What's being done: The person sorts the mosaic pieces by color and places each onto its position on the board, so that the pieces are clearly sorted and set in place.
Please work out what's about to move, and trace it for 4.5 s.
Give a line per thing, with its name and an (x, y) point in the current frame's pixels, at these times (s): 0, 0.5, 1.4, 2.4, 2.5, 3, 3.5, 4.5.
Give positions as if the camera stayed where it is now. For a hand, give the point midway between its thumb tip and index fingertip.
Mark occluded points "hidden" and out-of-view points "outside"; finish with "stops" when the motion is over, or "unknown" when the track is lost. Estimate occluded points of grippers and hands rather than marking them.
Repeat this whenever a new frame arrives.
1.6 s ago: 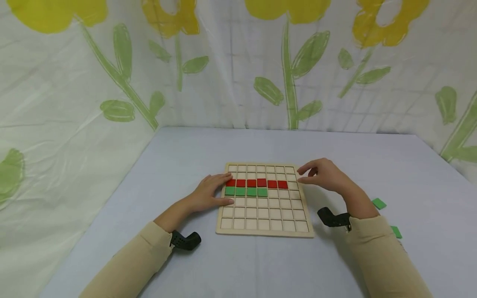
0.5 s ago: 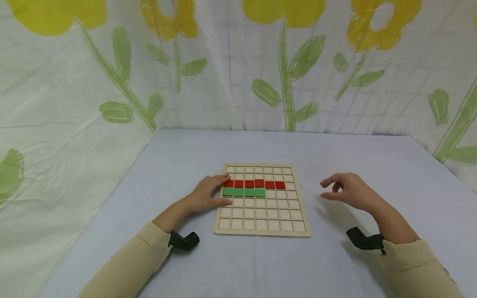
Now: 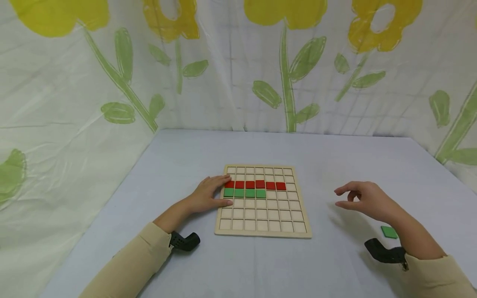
green square mosaic tile: (389, 232) (389, 232) (389, 232) (388, 230) (389, 230) (389, 230) (388, 228) (376, 222)
right hand: (333, 201) (347, 203) (371, 217) (383, 230) (383, 230) (384, 232) (383, 229) (371, 224)

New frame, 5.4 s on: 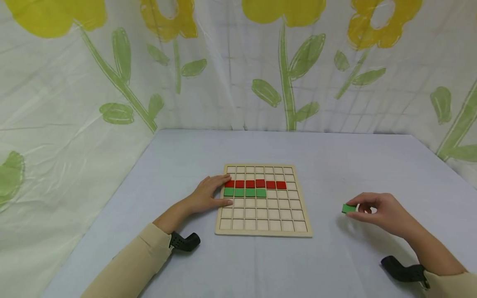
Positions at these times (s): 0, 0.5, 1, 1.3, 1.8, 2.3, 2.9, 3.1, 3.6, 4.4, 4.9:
green square mosaic tile: (349, 209) (333, 202) (326, 198) (320, 198) (309, 195) (297, 192) (281, 188) (279, 186) (271, 187) (272, 191) (272, 192)
right hand: (346, 212) (330, 206) (322, 202) (317, 201) (306, 197) (293, 195) (277, 190) (274, 188) (267, 190) (268, 193) (269, 194)

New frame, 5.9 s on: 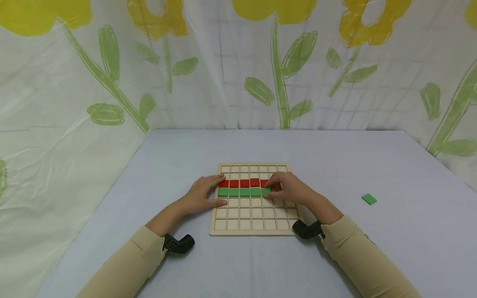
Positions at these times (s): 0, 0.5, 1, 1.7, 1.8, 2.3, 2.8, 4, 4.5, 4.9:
right hand: (261, 194) (261, 194) (262, 193) (290, 178) (294, 176) (316, 174) (334, 179) (366, 191) (367, 198) (367, 199)

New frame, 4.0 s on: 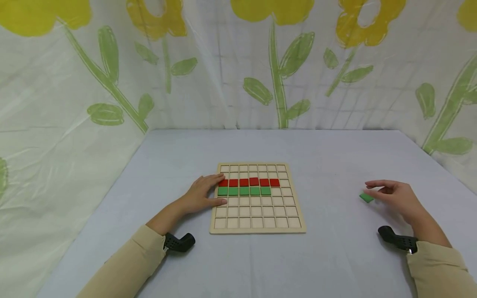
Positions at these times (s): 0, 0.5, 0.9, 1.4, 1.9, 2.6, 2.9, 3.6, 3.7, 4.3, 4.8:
green square mosaic tile: (367, 197) (367, 196) (367, 196) (367, 198) (365, 197) (364, 196) (361, 194) (353, 189) (351, 188) (329, 180) (314, 177)
right hand: (363, 189) (364, 196) (364, 197) (365, 199) (364, 199) (363, 197) (360, 195) (351, 190) (348, 189) (327, 183) (311, 181)

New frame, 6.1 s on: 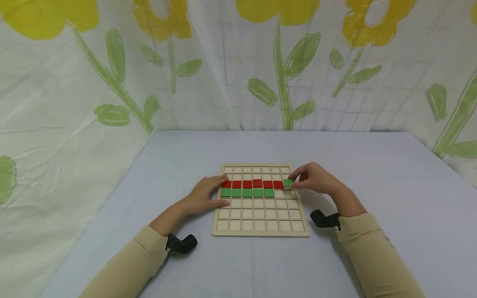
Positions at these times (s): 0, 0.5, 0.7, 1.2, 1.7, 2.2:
green square mosaic tile: (288, 183) (282, 187) (281, 190) stops
right hand: (287, 184) (281, 189) (278, 192) stops

